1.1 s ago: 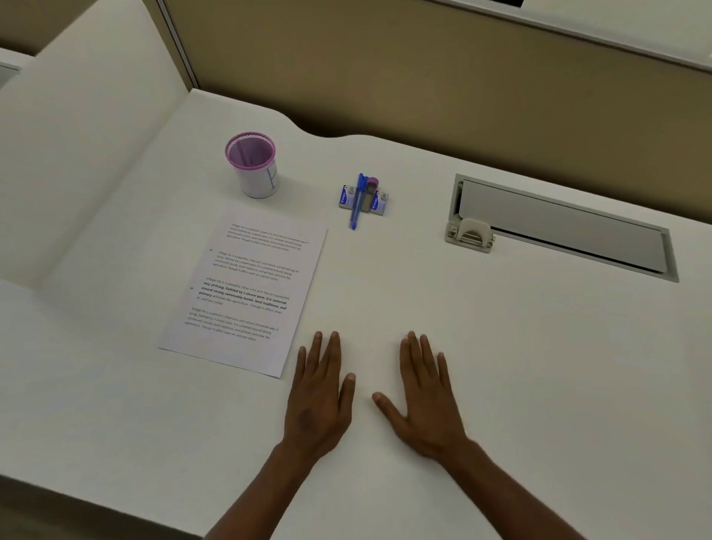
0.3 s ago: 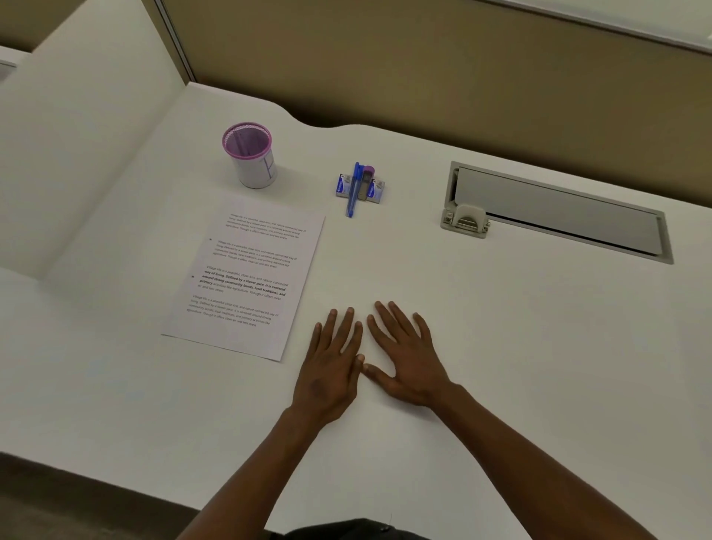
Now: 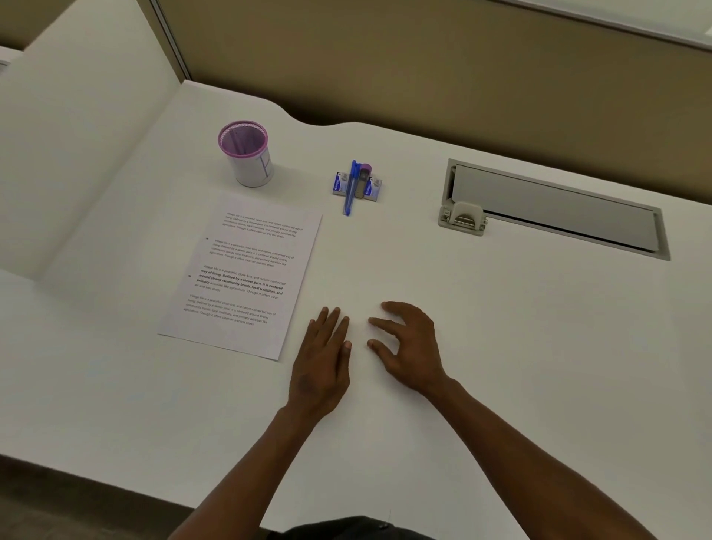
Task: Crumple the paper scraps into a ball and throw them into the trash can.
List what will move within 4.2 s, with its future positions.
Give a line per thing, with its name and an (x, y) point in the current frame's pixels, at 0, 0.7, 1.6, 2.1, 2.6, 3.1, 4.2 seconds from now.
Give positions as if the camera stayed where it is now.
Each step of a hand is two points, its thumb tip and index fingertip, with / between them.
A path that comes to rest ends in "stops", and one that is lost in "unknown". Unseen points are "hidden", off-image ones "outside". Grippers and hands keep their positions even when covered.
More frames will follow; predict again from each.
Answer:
left hand: (345, 344)/(344, 315) (349, 350)/(347, 319) (342, 349)/(343, 324) (367, 341)/(367, 334) (364, 345)/(367, 340) (250, 160)/(260, 164) (238, 131)/(235, 128)
right hand: (371, 339)/(373, 317) (364, 337)/(372, 317) (390, 305)/(387, 307) (414, 305)/(411, 298) (401, 295)/(394, 289) (290, 160)/(286, 160) (248, 127)/(246, 132)

